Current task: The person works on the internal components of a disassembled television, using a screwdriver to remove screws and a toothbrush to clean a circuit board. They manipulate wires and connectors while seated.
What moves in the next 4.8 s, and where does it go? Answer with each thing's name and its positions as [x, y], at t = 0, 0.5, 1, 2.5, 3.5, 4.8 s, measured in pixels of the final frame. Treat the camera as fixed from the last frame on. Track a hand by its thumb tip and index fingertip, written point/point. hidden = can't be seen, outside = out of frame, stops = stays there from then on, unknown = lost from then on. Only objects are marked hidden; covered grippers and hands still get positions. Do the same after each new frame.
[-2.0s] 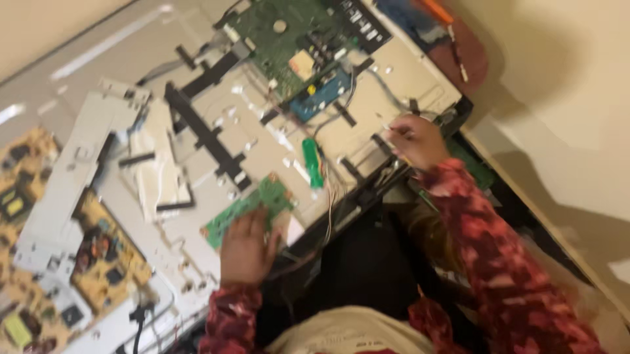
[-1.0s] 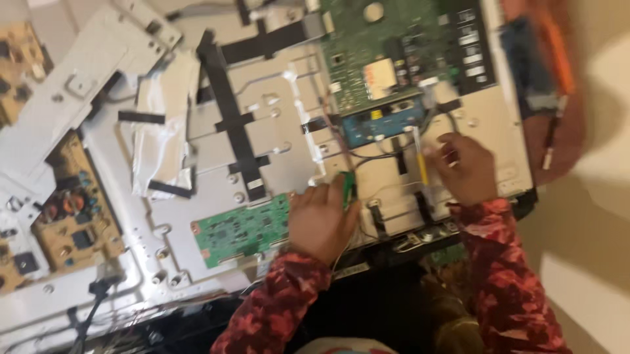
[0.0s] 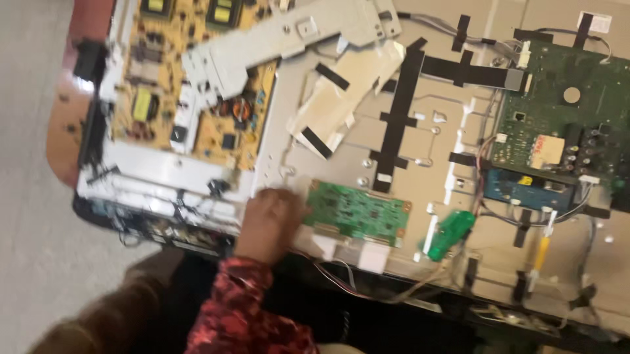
orange toothbrush: [558, 214] [429, 222] [431, 203] [437, 245] [415, 176] [364, 168]
small green circuit board: [358, 212] [370, 206] [373, 195] [377, 205] [386, 201] [363, 198]
white ribbon cable: [372, 258] [372, 258] [386, 258] [377, 257] stops
left hand: [308, 211]/[300, 203] [368, 266]/[376, 218] [388, 270]/[402, 247] [343, 222]/[343, 176] [335, 204]/[350, 163] [336, 208]/[322, 139]
right hand: [598, 187]/[617, 171] [460, 254]/[454, 239] [453, 230]/[449, 222] [468, 273]/[470, 265] [444, 203]/[443, 196] [393, 185]/[389, 173]

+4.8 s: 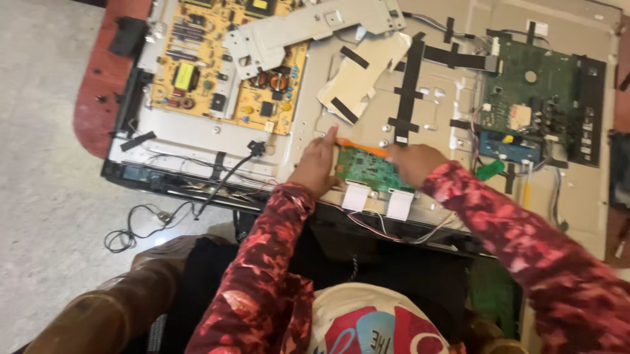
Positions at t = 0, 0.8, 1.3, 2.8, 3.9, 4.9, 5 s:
orange toothbrush: [368, 149] [405, 163] [399, 167] [375, 154] [433, 206] [400, 181] [388, 172]
left hand: [348, 183]/[339, 115] [348, 183]/[345, 118] [350, 180]/[348, 114] [349, 176]/[346, 108] [343, 179]/[348, 117] [336, 181]/[342, 128] [337, 182]/[342, 126]
right hand: [396, 162]/[390, 154] [432, 175]/[431, 166] [419, 173]/[423, 185] [392, 166]/[391, 161] [450, 232]/[446, 230] [413, 204]/[414, 200] [405, 197]/[401, 186]

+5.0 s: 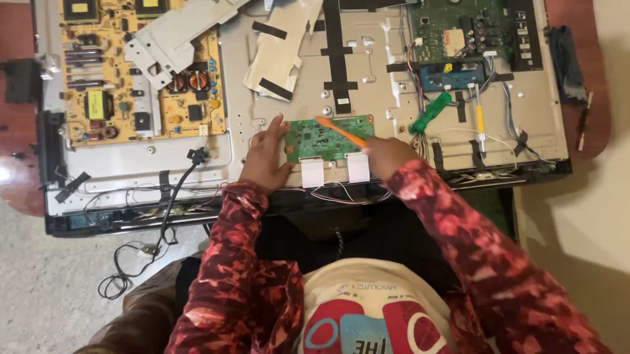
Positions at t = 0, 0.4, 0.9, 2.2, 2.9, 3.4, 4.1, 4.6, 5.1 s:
orange toothbrush: [348, 136] [322, 133] [381, 124] [322, 126] [375, 140] [404, 165] [375, 127] [333, 133] [353, 148]
left hand: [298, 162]/[283, 104] [298, 161]/[273, 94] [299, 159]/[277, 94] [301, 160]/[276, 94] [301, 158]/[275, 93] [299, 157]/[284, 99] [310, 164]/[294, 115] [282, 152]/[294, 127] [289, 151]/[297, 127]
right hand: [371, 155]/[365, 146] [346, 145]/[342, 140] [404, 137]/[400, 131] [357, 135]/[347, 130] [394, 150]/[386, 143] [430, 174]/[425, 168] [406, 139]/[398, 134] [367, 140]/[363, 138] [383, 145]/[382, 143]

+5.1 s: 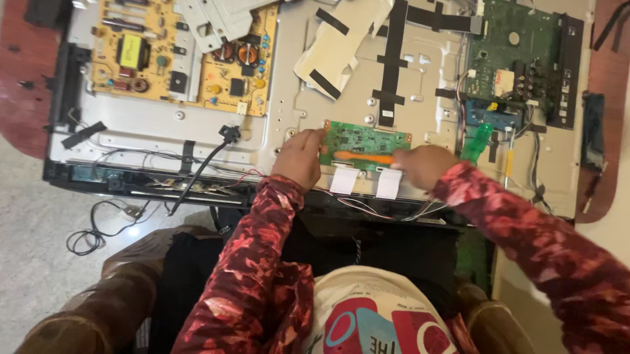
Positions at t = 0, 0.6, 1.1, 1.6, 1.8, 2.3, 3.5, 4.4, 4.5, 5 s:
orange toothbrush: [371, 158] [392, 143] [403, 156] [361, 156] [397, 152] [426, 142] [394, 164] [334, 149] [352, 117] [350, 126]
small green circuit board: [365, 148] [368, 149] [368, 148] [365, 145] [364, 146] [356, 146] [358, 143] [347, 138] [347, 144] [346, 146]
left hand: [313, 149]/[329, 127] [333, 161]/[334, 132] [332, 169]/[331, 121] [335, 163]/[330, 104] [332, 162]/[327, 106] [320, 161]/[319, 113] [327, 159]/[324, 112] [326, 158]/[318, 104] [326, 160]/[318, 110] [316, 164]/[308, 118]
right hand: [402, 164]/[400, 160] [420, 154]/[420, 152] [434, 166]/[435, 164] [395, 167]/[389, 161] [425, 171]/[418, 164] [444, 168]/[442, 165] [423, 173]/[421, 166] [367, 145]/[365, 138] [376, 144]/[373, 131] [373, 151]/[375, 145]

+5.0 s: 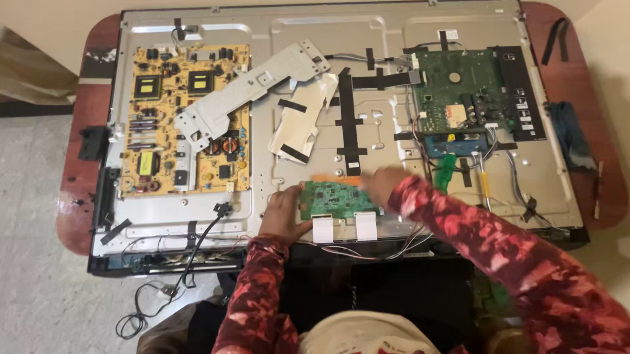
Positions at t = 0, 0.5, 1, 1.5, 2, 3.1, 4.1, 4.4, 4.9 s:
orange toothbrush: [342, 180] [339, 194] [338, 179] [336, 195] [366, 192] [397, 216] [386, 208] [382, 217] [380, 207]
right hand: [368, 198]/[369, 191] [363, 200]/[363, 194] [366, 188]/[363, 184] [361, 195]/[364, 194] [393, 202]/[392, 198] [404, 250]/[405, 225] [395, 235]/[392, 214] [390, 246]/[387, 224] [401, 228]/[390, 208]

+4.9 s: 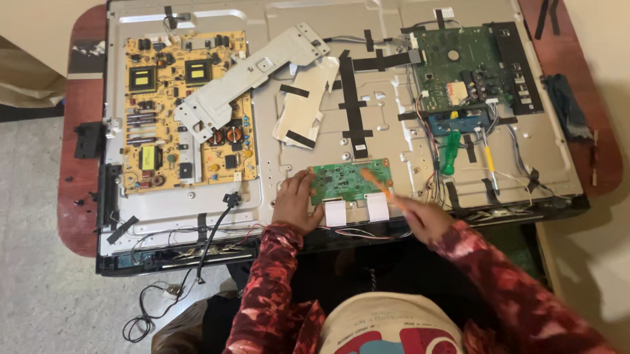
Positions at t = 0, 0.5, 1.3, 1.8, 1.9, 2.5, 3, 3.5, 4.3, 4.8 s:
orange toothbrush: [383, 190] [383, 184] [350, 169] [347, 200] [338, 196] [366, 209] [359, 190] [405, 224] [429, 208] [387, 180]
white ribbon cable: [377, 207] [377, 207] [377, 207] [377, 207] [377, 207] [377, 207] [377, 207] [377, 203] [388, 231] [384, 235]
left hand: [320, 205]/[313, 173] [321, 204]/[313, 173] [328, 199]/[315, 163] [330, 197]/[315, 159] [331, 198]/[316, 160] [345, 211]/[339, 185] [351, 217]/[327, 184] [373, 214]/[368, 183] [374, 239]/[381, 224] [356, 271]/[378, 228]
right hand: [405, 210]/[393, 190] [409, 201]/[389, 189] [373, 179]/[355, 170] [369, 222]/[354, 209] [359, 221]/[345, 205] [382, 227]/[371, 208] [377, 205]/[364, 188] [423, 251]/[414, 226] [445, 240]/[436, 211] [409, 196]/[391, 177]

